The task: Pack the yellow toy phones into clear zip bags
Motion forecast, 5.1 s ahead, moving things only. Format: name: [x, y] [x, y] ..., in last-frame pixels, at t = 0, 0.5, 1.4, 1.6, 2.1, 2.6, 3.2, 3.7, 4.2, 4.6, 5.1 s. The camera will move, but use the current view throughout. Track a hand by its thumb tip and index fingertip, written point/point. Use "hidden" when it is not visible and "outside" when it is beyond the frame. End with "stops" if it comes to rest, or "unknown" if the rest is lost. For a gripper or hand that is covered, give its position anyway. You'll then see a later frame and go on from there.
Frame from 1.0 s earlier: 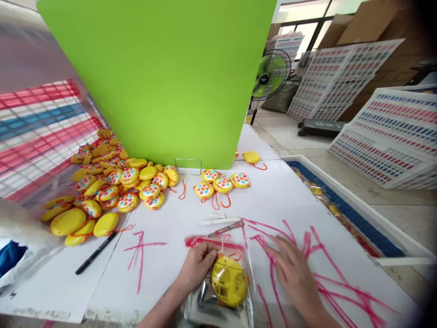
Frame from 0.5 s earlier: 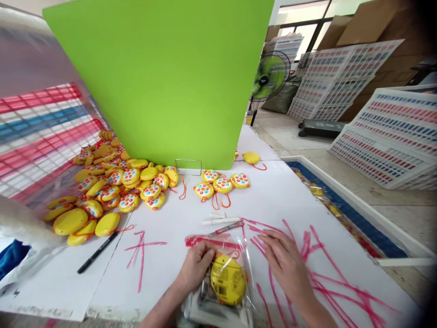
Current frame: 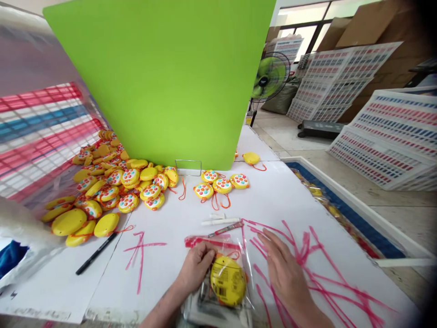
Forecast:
yellow toy phone: [228, 280] [227, 281] [227, 280] [227, 279] [230, 274] [227, 270] [226, 271] [227, 271] [229, 266] [239, 259] [355, 195]
clear plastic bag: [228, 272] [226, 273] [227, 274] [227, 274] [229, 271] [226, 269] [225, 269] [226, 268] [227, 263] [235, 256] [353, 194]
left hand: [214, 251]/[215, 258] [214, 251]/[215, 257] [216, 252]/[219, 253] [216, 250]/[218, 253] [213, 248]/[218, 245] [206, 250]/[206, 253] [208, 244]/[209, 239] [211, 244]/[214, 240] unknown
right hand: [268, 258]/[255, 239] [244, 250]/[238, 248] [238, 251]/[230, 250] [239, 252]/[230, 250] [247, 249]/[241, 245] [248, 251]/[242, 254] [241, 249]/[233, 248] [246, 248]/[239, 241] [243, 236]/[234, 229] [253, 234]/[245, 231] [311, 223]/[313, 215]

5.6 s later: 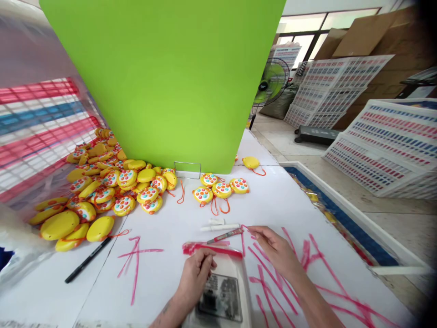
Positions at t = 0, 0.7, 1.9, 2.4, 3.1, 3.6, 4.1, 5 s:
yellow toy phone: [240, 186] [240, 186] [242, 192] [235, 248] [240, 242] [232, 243] stops
yellow toy phone: [222, 190] [221, 188] [221, 209] stops
left hand: [211, 256]/[216, 258] [212, 258]/[218, 260] [212, 259]/[218, 260] [215, 262]/[221, 266] [214, 256]/[219, 254] stops
right hand: [256, 234]/[249, 229] [223, 190]/[220, 182] [239, 192]/[240, 184] [248, 239]/[234, 229] [235, 250]/[229, 229] [231, 255]/[230, 236] [229, 255]/[228, 235] [233, 244]/[230, 234]

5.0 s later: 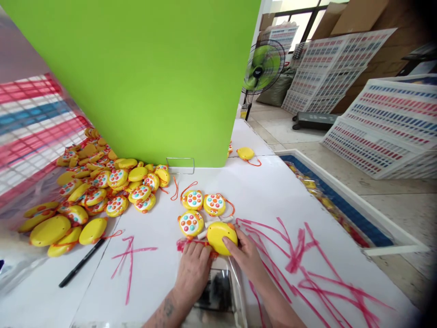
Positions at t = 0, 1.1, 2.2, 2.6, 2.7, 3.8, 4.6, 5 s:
yellow toy phone: [222, 238] [217, 238] [217, 239] [217, 241] [216, 244] [212, 296] [213, 291] [215, 297]
clear plastic bag: [221, 285] [220, 286] [220, 286] [218, 288] [217, 288] [213, 291] [214, 286] [215, 295]
left hand: [210, 254]/[212, 251] [210, 254]/[211, 252] [213, 256]/[211, 258] [209, 255]/[211, 258] [208, 255]/[211, 256] [210, 256]/[209, 259] [201, 251]/[206, 255] [208, 261]/[214, 254]
right hand: [224, 240]/[223, 229] [223, 239]/[222, 228] [224, 237]/[221, 227] [224, 236]/[222, 229] [220, 237]/[217, 229] [220, 246]/[213, 234] [230, 250]/[222, 238] [212, 256]/[200, 245]

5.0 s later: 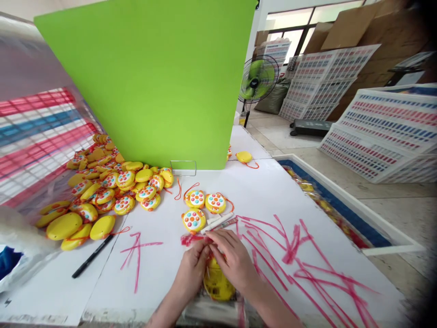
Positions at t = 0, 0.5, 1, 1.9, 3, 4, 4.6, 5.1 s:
yellow toy phone: [218, 278] [223, 285] [219, 274] [222, 273] [316, 171] hidden hidden hidden
clear plastic bag: [218, 276] [223, 280] [220, 270] [221, 271] [312, 174] hidden hidden hidden
yellow toy phone: [194, 220] [194, 220] [194, 220] [194, 220] [194, 220] [190, 219] [231, 232] [220, 229]
left hand: [211, 248]/[216, 243] [214, 253]/[221, 249] [205, 241]/[207, 241] [202, 247]/[207, 246] [205, 248]/[207, 247] [208, 255]/[212, 245] [212, 252]/[215, 251] [215, 254]/[219, 251]
right hand: [215, 244]/[204, 233] [221, 237]/[214, 238] [277, 245]/[271, 237] [238, 244]/[234, 245] [314, 205]/[308, 196] [190, 230]/[181, 212] [233, 229]/[227, 219] [220, 229]/[218, 213]

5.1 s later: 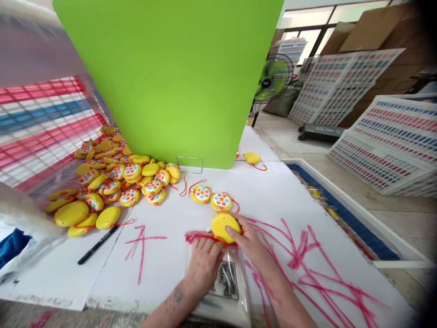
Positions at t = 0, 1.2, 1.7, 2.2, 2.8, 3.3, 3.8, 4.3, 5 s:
yellow toy phone: [226, 228] [219, 281] [219, 276] [221, 278] [225, 286] [223, 279] [223, 277] [225, 276] [228, 278]
left hand: [220, 252]/[224, 250] [215, 248]/[218, 248] [208, 243]/[209, 245] [216, 248]/[222, 244] [219, 254]/[226, 252] [211, 245]/[213, 245] [213, 249]/[214, 252] [210, 247]/[216, 242] [209, 255]/[215, 259]
right hand: [227, 228]/[225, 212] [229, 237]/[221, 223] [236, 240]/[228, 224] [219, 248]/[207, 237] [225, 240]/[216, 240] [279, 248]/[272, 240] [236, 241]/[232, 244] [241, 249]/[233, 246] [246, 252]/[243, 257]

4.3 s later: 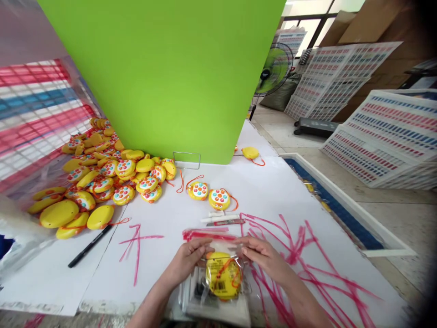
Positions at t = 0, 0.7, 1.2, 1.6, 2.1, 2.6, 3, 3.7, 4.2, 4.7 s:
yellow toy phone: [224, 275] [227, 277] [233, 277] [228, 276] [226, 278] [228, 278] stops
clear plastic bag: [223, 272] [226, 275] [232, 276] [227, 273] [226, 277] stops
left hand: [209, 247]/[214, 241] [208, 256]/[214, 259] [210, 246]/[210, 248] [216, 256]/[214, 260] [213, 255]/[211, 261] [216, 263]/[212, 261] [218, 267]/[214, 262] [217, 260]/[214, 266] stops
right hand: [240, 247]/[232, 245] [246, 251]/[242, 255] [249, 249]/[246, 255] [244, 239]/[236, 239] [220, 249]/[215, 253] [224, 246]/[227, 252] [226, 246]/[230, 255] [224, 245]/[229, 256] [224, 245]/[227, 255] [225, 245]/[226, 253]

